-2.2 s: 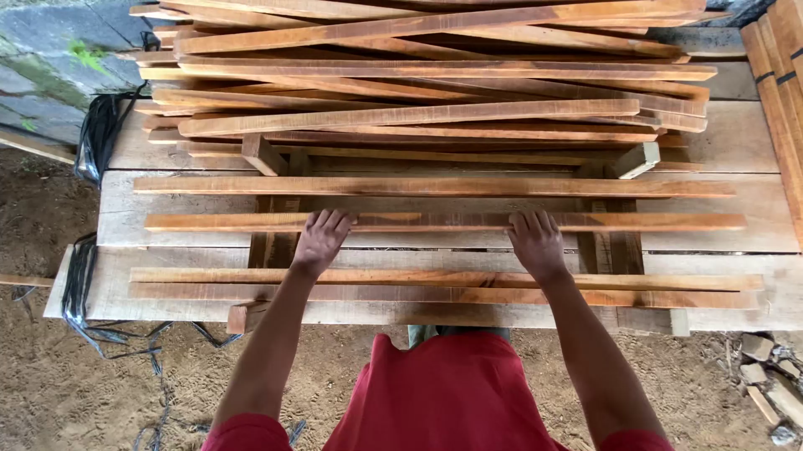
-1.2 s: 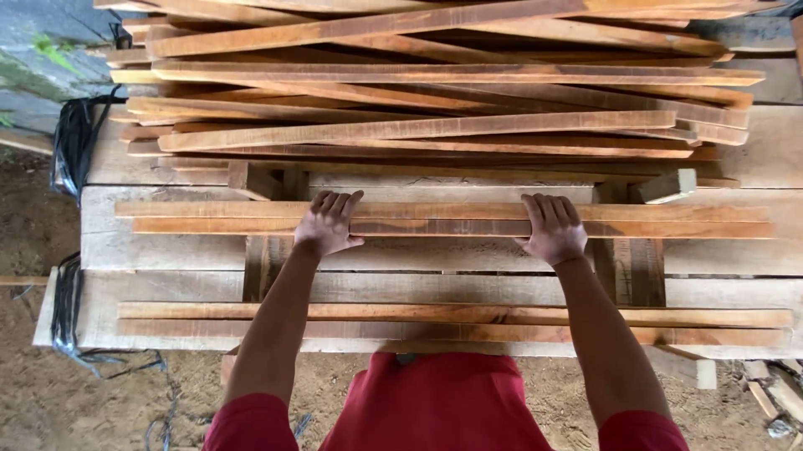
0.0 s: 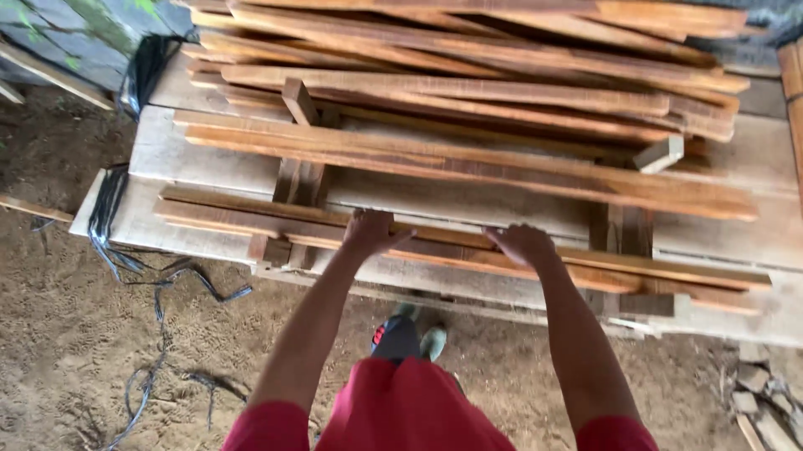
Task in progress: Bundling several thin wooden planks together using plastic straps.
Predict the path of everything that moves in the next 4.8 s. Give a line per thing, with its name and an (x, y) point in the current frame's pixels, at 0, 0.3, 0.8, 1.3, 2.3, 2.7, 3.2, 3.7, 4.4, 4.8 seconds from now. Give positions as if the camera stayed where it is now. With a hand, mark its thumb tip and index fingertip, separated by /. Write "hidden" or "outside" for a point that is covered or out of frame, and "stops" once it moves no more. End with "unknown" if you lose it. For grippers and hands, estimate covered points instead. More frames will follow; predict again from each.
dark brown wooden plank: (454, 238) (451, 233) (454, 232) (431, 234) (447, 225) (450, 215) (458, 198) (458, 201) (472, 208) (472, 208)
orange wooden plank with pointed tip: (448, 256) (448, 256) (448, 256) (448, 256) (448, 256) (448, 256) (448, 256) (448, 256) (461, 269) (467, 258)
left hand: (411, 239)/(385, 235) (410, 241)/(384, 233) (415, 244)/(390, 229) (402, 234)/(377, 237) (370, 228)/(380, 215) (348, 217)/(355, 206) (358, 197)/(358, 191) (362, 196)/(360, 194) (389, 268)/(380, 248) (394, 264)/(380, 246)
right hand: (483, 243)/(497, 250) (466, 232)/(500, 246) (480, 224)/(502, 245) (463, 256)/(478, 230) (495, 235)/(494, 216) (540, 231)/(541, 219) (545, 212)/(547, 208) (541, 220)/(546, 205) (504, 259)/(521, 284) (490, 272)/(509, 249)

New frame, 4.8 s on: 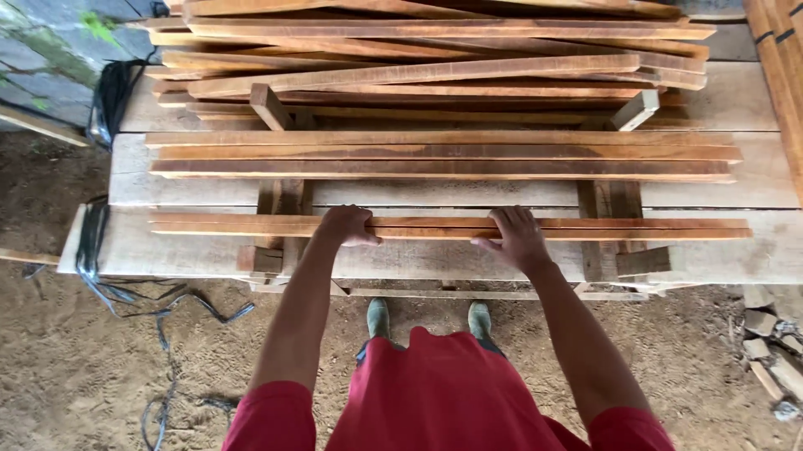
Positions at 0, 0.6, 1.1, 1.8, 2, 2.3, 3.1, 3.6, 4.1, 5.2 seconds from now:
orange wooden plank with pointed tip: (448, 228) (451, 214) (446, 216) (455, 213) (454, 211) (466, 202) stops
left hand: (380, 245)/(366, 229) (377, 225)/(378, 207) (367, 226)/(378, 203) (374, 220)/(380, 193) (374, 218)/(378, 193) (388, 226)/(373, 187) (526, 204)/(525, 145) (565, 204)/(577, 141) (565, 200)/(575, 138) (429, 222)/(429, 166)
right hand: (474, 240)/(491, 216) (481, 208)/(490, 204) (477, 223)/(486, 184) (482, 216)/(494, 177) (481, 214)/(492, 174) (482, 222)/(492, 175) (618, 213)/(626, 148) (634, 194)/(662, 136) (632, 189)/(662, 134) (514, 230)/(529, 161)

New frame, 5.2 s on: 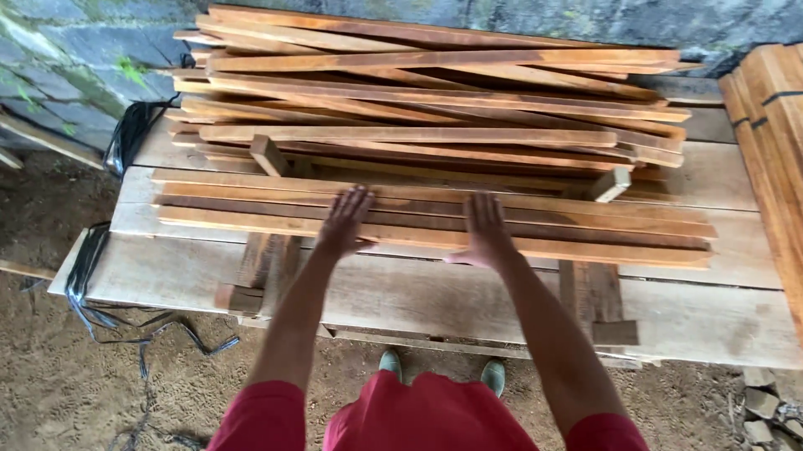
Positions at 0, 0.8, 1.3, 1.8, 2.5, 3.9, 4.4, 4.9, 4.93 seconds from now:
dark brown wooden plank: (428, 222) (428, 222) (428, 222) (428, 222) (428, 222) (428, 222) (381, 219) (370, 224) (367, 224)
left hand: (373, 247)/(375, 193) (344, 247)/(347, 191) (349, 251)/(347, 195) (236, 247)/(235, 202) (206, 241)/(201, 198) (167, 243)/(147, 222) (143, 241)/(140, 209) (153, 258)/(160, 218) (149, 259)/(156, 218)
right hand: (451, 261)/(465, 196) (418, 245)/(429, 198) (418, 255)/(423, 200) (318, 249)/(312, 192) (280, 244)/(278, 194) (265, 238)/(279, 217) (260, 225)/(269, 209) (271, 230)/(279, 214) (272, 230)/(280, 215)

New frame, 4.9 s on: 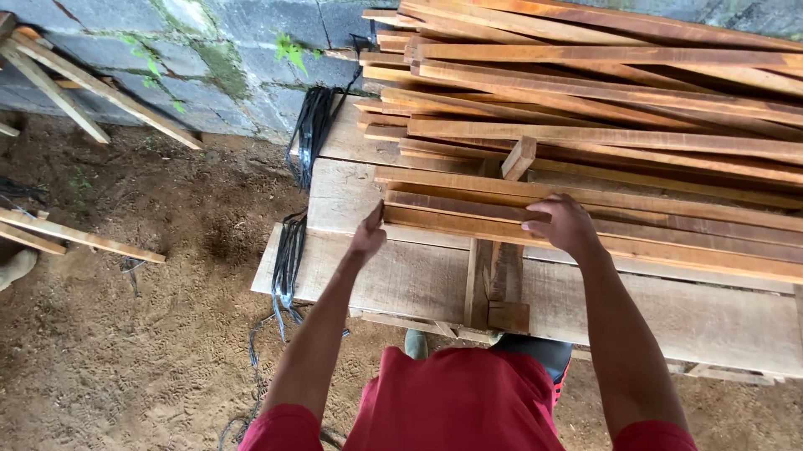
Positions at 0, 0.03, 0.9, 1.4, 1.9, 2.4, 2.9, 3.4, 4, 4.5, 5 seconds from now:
left hand: (384, 242)/(386, 199) (384, 244)/(387, 199) (386, 241)/(394, 196) (389, 238)/(390, 195) (382, 215)/(382, 186) (385, 221)/(385, 188) (391, 222)/(391, 194) (389, 217)/(375, 182) (374, 198)/(379, 183) (409, 180)/(401, 193) (399, 186)/(400, 190)
right hand: (525, 227)/(528, 211) (526, 228)/(528, 211) (529, 225)/(531, 208) (526, 226)/(523, 208) (523, 216)/(528, 197) (531, 216)/(532, 199) (530, 216)/(532, 201) (522, 217)/(529, 192) (532, 207)/(533, 192) (549, 206)/(554, 187) (535, 201)/(536, 186)

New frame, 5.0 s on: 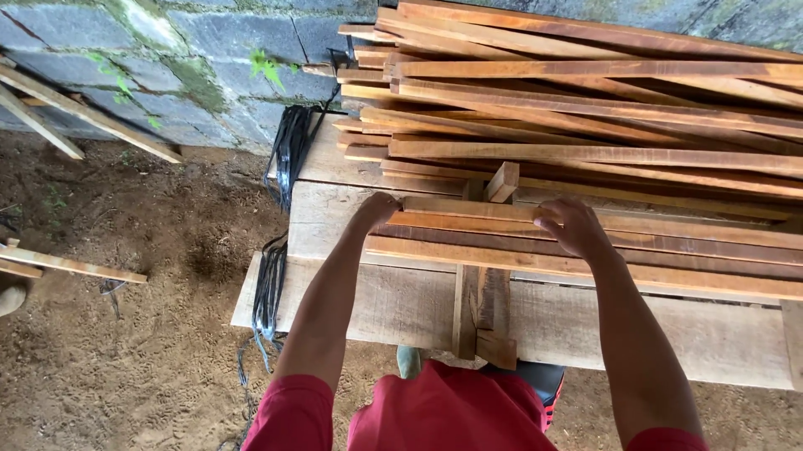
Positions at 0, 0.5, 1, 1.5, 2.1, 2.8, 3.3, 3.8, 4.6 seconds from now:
light orange wooden plank: (659, 227) (674, 234) (672, 234) (685, 234) (677, 211) stops
left hand: (399, 202)/(400, 205) (384, 203)/(387, 208) (387, 207)/(389, 195) (398, 208)/(397, 193) (427, 249)/(433, 192) (430, 251)/(432, 193) (435, 243)/(437, 190) (538, 255)/(540, 186) (555, 247)/(572, 185)
right hand: (538, 222)/(539, 206) (523, 222)/(526, 207) (522, 222)/(525, 207) (523, 224)/(526, 209) (522, 238)/(543, 206) (530, 234)/(546, 208) (535, 242)/(556, 206) (640, 271)/(664, 211) (665, 266)/(692, 211)

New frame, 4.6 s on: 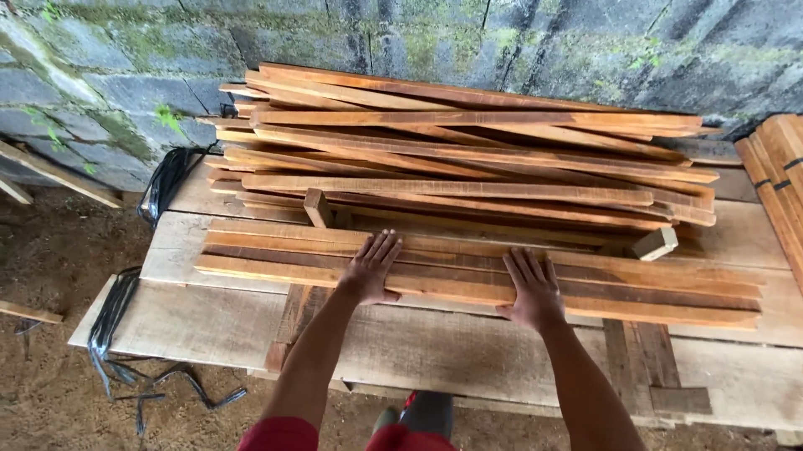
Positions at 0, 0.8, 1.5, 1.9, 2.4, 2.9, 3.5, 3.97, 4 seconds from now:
orange wooden plank with pointed tip: (465, 291) (465, 291) (489, 306) (484, 312) (469, 311) (465, 313) (458, 326) (456, 342) (457, 342)
left hand: (396, 301)/(401, 241) (389, 299)/(392, 246) (398, 296)/(402, 278) (390, 305)/(390, 290) (377, 304)/(382, 292) (368, 304)/(372, 287) (353, 321)/(360, 295) (347, 337)/(348, 319) (347, 341)/(348, 321)
right hand: (499, 309)/(503, 256) (497, 315)/(507, 259) (596, 299)/(570, 303) (593, 310)/(572, 300) (575, 318)/(573, 328) (511, 320)/(520, 298) (518, 334)/(517, 301) (517, 350)/(525, 333) (516, 356)/(525, 336)

